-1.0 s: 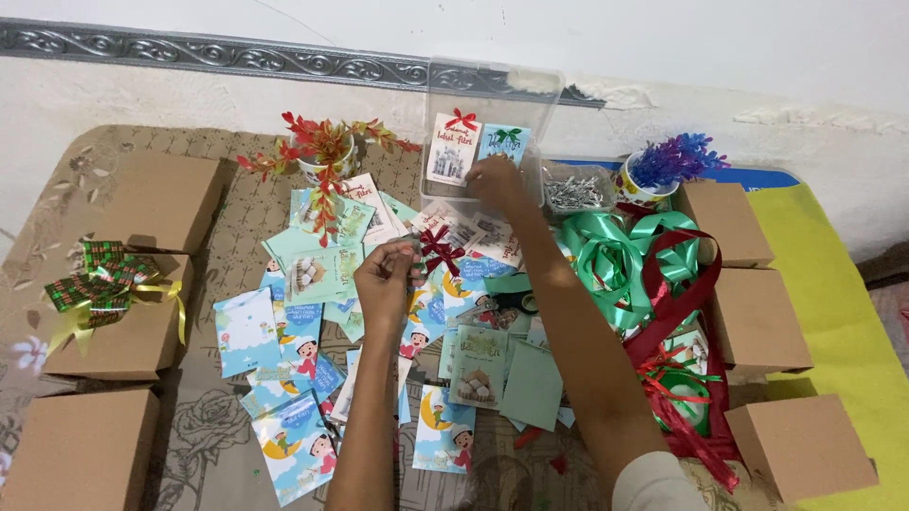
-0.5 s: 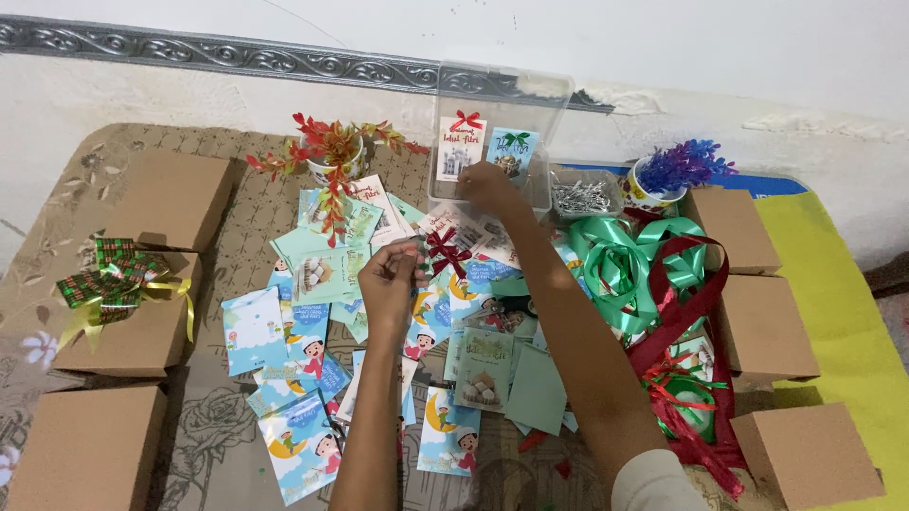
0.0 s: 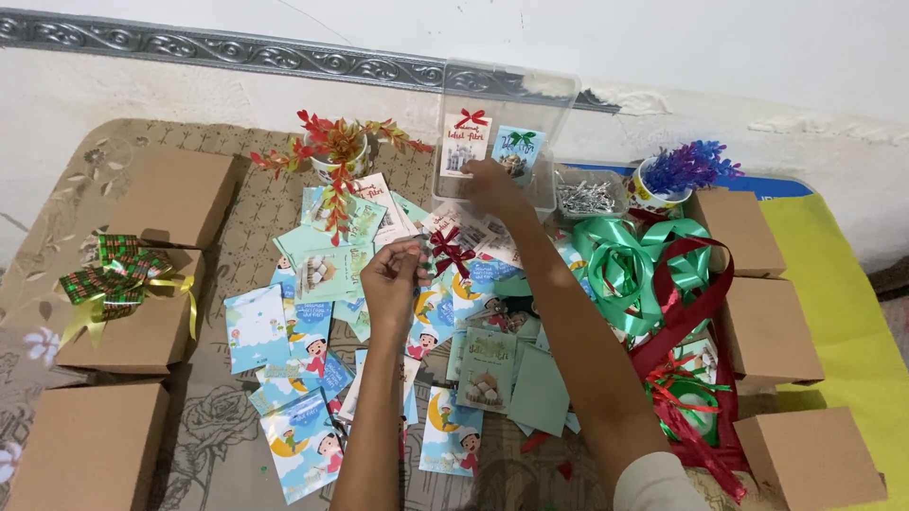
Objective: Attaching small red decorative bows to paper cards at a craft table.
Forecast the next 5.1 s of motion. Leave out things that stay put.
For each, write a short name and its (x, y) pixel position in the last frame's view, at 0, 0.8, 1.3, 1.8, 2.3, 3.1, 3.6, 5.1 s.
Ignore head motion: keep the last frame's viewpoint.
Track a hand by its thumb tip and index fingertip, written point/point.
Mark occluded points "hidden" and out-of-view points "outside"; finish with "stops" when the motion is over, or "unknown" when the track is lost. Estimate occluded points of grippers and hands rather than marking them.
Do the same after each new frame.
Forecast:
green card with ketupat picture: (487, 369) (487, 369) (487, 369) (483, 367) (491, 350) (501, 290) (499, 294) (486, 290)
left hand: (415, 253)/(420, 243) (415, 252)/(420, 242) (392, 249)/(400, 240) (437, 304)/(440, 299) (480, 312)/(477, 305) (471, 272)/(470, 272) (468, 275)/(472, 272) (470, 268)/(477, 248)
right hand: (463, 185)/(459, 172) (489, 176)/(489, 179) (508, 288)/(505, 283) (478, 353)/(472, 302) (492, 302)/(491, 292) (515, 265)/(513, 256) (514, 246)/(511, 249) (499, 274)/(497, 264)

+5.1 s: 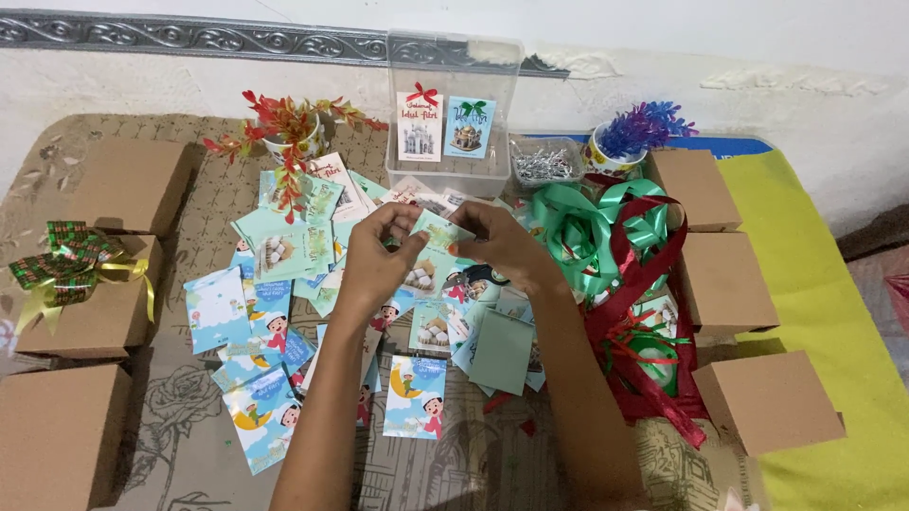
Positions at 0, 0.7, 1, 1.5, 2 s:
green card with ketupat picture: (432, 255) (427, 236) (430, 227) (440, 229) (443, 250)
left hand: (417, 237)/(424, 216) (411, 232)/(420, 226) (411, 229)/(415, 235) (434, 234)/(438, 231) (389, 221)/(406, 214)

